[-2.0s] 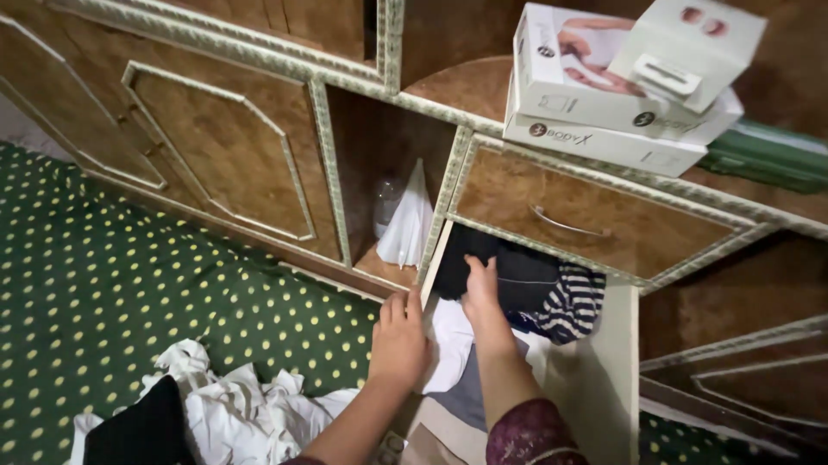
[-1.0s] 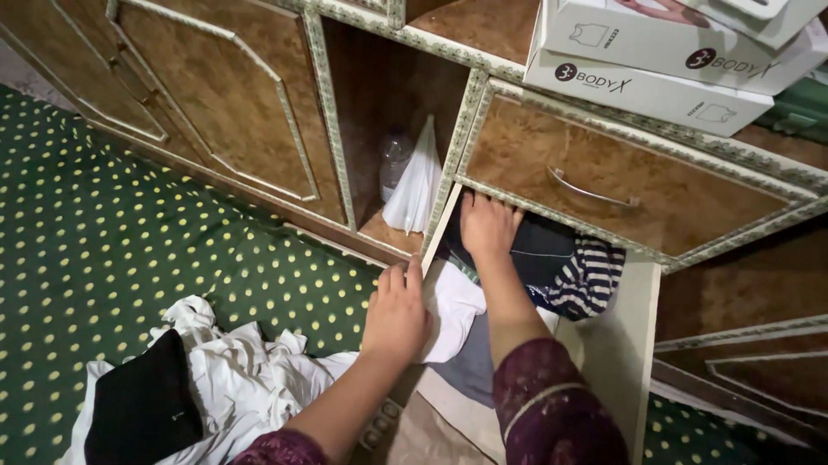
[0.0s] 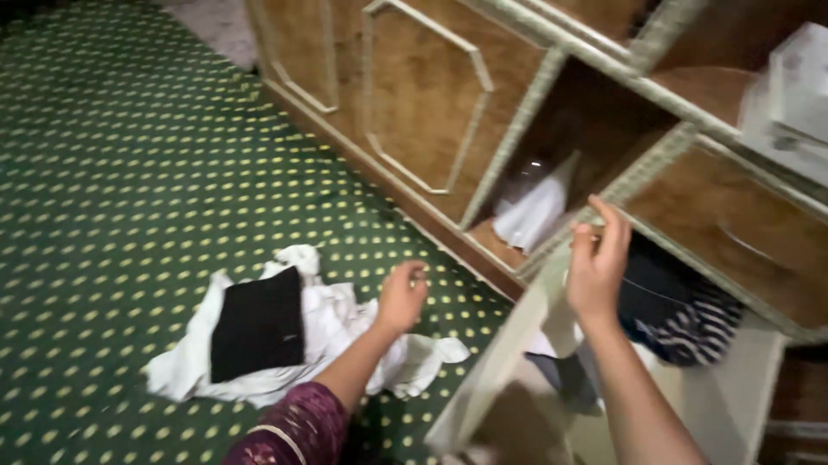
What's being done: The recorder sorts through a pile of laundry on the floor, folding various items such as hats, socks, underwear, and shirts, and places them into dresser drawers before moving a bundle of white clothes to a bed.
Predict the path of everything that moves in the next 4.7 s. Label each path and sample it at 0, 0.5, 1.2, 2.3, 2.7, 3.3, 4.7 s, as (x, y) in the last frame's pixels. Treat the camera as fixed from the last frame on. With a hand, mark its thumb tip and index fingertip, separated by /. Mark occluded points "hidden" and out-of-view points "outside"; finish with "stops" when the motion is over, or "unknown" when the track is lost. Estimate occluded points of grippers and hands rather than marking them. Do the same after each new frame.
black beanie with faint stripes: hidden (227, 430) (284, 432) (113, 357) outside (224, 401) (321, 428)
left hand: (420, 278)/(422, 266) (226, 307)/(230, 298) (221, 332)/(226, 325) (208, 293)/(238, 286) (171, 264)/(208, 265) (246, 246)/(274, 232) (381, 286)/(421, 297)
right hand: (581, 225)/(590, 202) (307, 278)/(306, 256) (318, 427)/(310, 415) (250, 276)/(242, 277) (211, 282)/(221, 251) (445, 316)/(444, 307) (383, 333)/(423, 299)

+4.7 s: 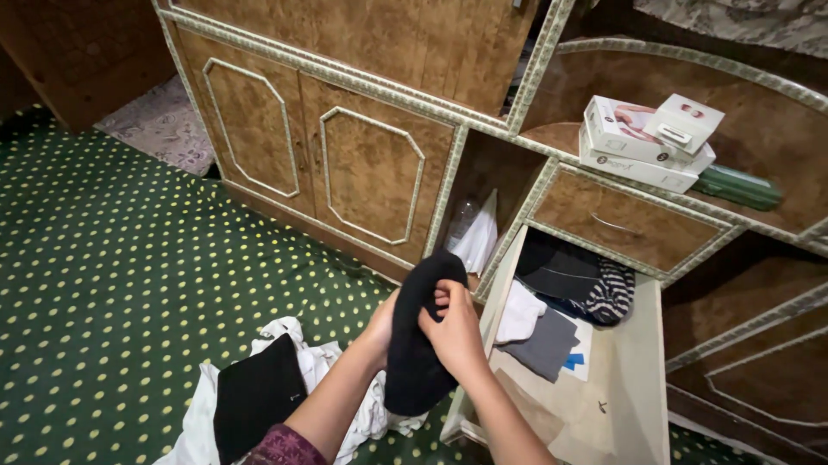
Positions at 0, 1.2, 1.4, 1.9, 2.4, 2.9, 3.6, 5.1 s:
black beanie with faint stripes: (418, 336) (450, 330) (456, 339) (487, 332) (511, 321) (595, 309) (528, 263) (521, 265)
left hand: (411, 285)/(436, 286) (443, 280)/(450, 257) (444, 278)/(451, 257) (484, 297)/(487, 269) (504, 279)/(514, 287) (518, 292)/(512, 260) (513, 277)/(508, 249) (514, 271)/(506, 250)
right hand: (421, 310)/(439, 284) (508, 293)/(484, 299) (498, 321)/(479, 300) (507, 293)/(495, 270) (527, 326)/(527, 300) (611, 306)/(594, 307) (543, 246)/(541, 246) (524, 239)/(524, 236)

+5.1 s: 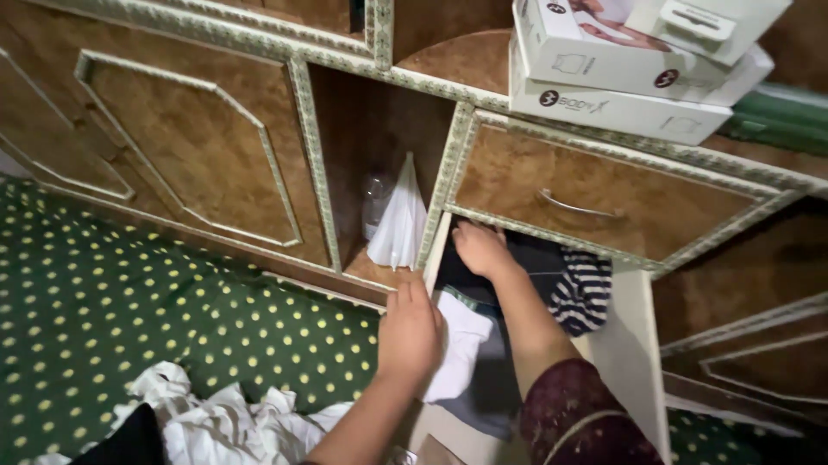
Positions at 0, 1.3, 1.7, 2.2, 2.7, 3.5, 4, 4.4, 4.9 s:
black beanie with faint stripes: (459, 267) hidden hidden hidden (489, 260) stops
black rectangular neck warmer: (127, 442) (127, 442) (127, 442) outside outside outside outside outside outside
left hand: (431, 308)/(416, 273) outside outside outside outside outside outside/(452, 443) outside/(472, 450) outside/(469, 453)
right hand: (456, 232)/(459, 224) (168, 454)/(172, 423) outside outside (37, 464)/(45, 444) outside outside outside outside

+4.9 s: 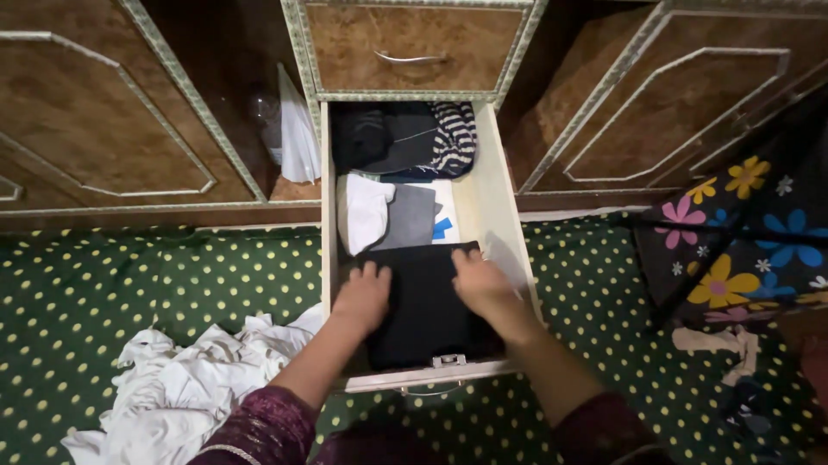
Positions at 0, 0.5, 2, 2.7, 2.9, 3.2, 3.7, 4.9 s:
black rectangular neck warmer: (424, 305) (428, 308) (292, 380) hidden hidden hidden hidden hidden
bundle of white clothes: (194, 387) (194, 387) (194, 387) (194, 387) (194, 387) (185, 406) (176, 410) outside
left hand: (381, 305)/(384, 273) (398, 353)/(421, 326) outside outside outside outside (89, 451)/(97, 441) outside
right hand: (457, 282)/(459, 264) (456, 334)/(453, 305) (71, 379)/(63, 343) (256, 347)/(274, 340) (278, 339)/(297, 337) (250, 353)/(267, 346) (195, 373)/(199, 388) outside

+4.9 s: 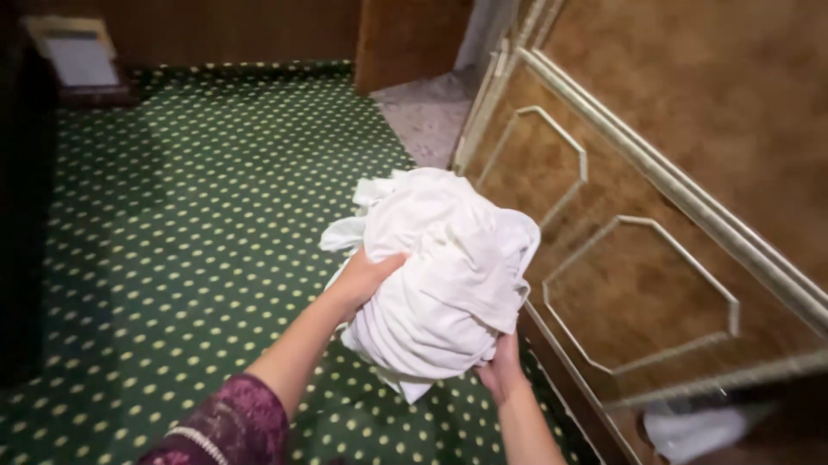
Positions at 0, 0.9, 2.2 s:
bundle of white clothes: (437, 275) (284, 139) outside
left hand: (406, 260)/(400, 240) outside unknown
right hand: (509, 301)/(476, 288) (350, 70)/(312, 76) outside

